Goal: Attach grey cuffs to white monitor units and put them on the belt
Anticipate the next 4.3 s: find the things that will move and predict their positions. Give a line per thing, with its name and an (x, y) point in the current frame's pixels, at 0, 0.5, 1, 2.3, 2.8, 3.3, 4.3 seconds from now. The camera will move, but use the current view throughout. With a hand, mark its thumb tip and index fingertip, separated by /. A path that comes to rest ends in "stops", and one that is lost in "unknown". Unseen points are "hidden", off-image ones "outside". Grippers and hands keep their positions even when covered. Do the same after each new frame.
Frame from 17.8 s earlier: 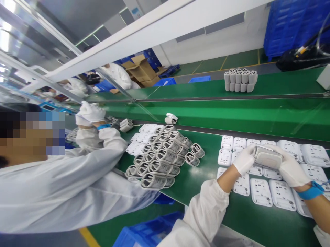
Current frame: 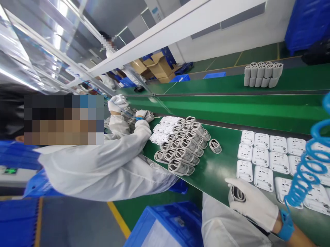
rolled grey cuff: hidden hidden (237, 198) (240, 197) (246, 197) (245, 195) (245, 193)

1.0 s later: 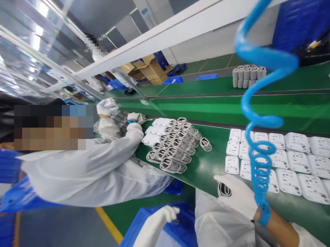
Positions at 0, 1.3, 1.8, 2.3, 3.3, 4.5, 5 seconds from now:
rolled grey cuff: (224, 190) (228, 190) (233, 190) (232, 187) (233, 186) (228, 175) (237, 172)
right hand: (221, 197)/(214, 178) (225, 193)/(217, 178) (227, 194)/(223, 176) (227, 195)/(222, 174) (227, 193)/(224, 174) (228, 184)/(224, 166) (233, 172)/(235, 162)

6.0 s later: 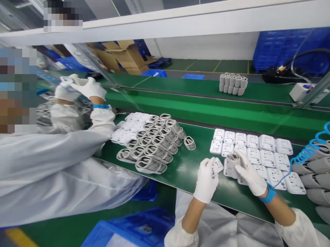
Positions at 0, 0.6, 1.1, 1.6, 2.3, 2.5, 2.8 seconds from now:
rolled grey cuff: (232, 165) (234, 163) (243, 155) (249, 154) (251, 150) stops
white monitor unit: (217, 166) (216, 166) (226, 145) (244, 139) (240, 147) (241, 150) hidden
left hand: (213, 174)/(214, 158) (212, 163)/(206, 154) (228, 137)/(222, 134) (243, 146)/(244, 136) (239, 141)/(245, 135) (236, 144)/(243, 138) unknown
right hand: (235, 165)/(234, 149) (236, 164)/(231, 153) (252, 154)/(241, 147) (250, 154)/(249, 147) (253, 148)/(248, 145) (254, 148)/(249, 147) (250, 150)/(247, 147)

